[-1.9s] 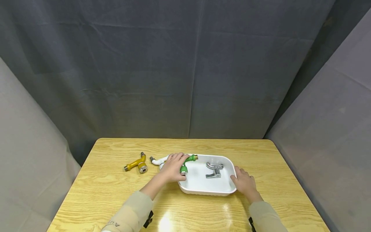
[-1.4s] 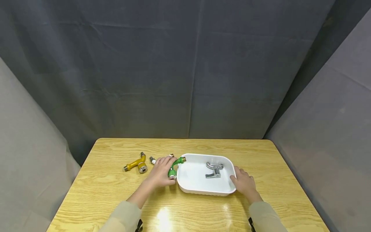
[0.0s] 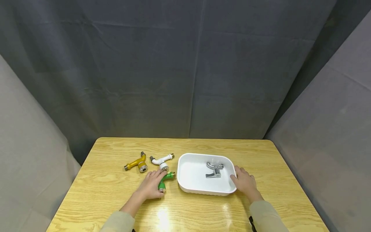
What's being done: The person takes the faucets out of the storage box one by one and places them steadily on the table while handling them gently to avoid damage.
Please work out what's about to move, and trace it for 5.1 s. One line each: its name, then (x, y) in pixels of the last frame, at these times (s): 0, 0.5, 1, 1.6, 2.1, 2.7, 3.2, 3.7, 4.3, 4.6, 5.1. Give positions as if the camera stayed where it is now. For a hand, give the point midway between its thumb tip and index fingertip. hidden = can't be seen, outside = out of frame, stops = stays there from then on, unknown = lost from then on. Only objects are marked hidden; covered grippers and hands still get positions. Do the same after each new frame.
left hand: (172, 180) (171, 181) (171, 182) (175, 175) (188, 166) (208, 165) (216, 167) (221, 169) (225, 173) (224, 174) (222, 174)

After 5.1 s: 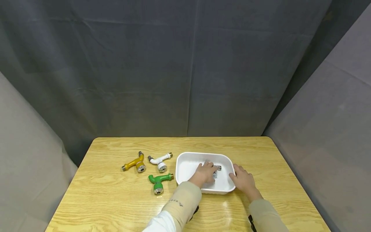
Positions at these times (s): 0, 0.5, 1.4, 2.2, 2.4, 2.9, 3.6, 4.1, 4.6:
silver chrome faucet: (214, 171) (210, 172) (207, 174) (206, 175) (207, 174) (207, 173) (200, 169) (193, 167) (182, 167)
left hand: (220, 172) (217, 174) (215, 175) (216, 175) (217, 175) (217, 173) (211, 169) (204, 166) (193, 166)

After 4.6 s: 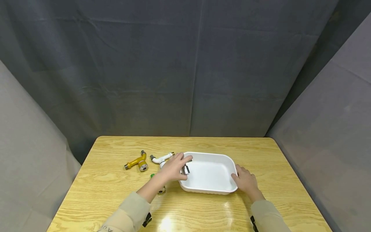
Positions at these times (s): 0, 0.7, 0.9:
silver chrome faucet: (184, 167) (163, 171) (153, 174)
left hand: (195, 166) (174, 169) (166, 171)

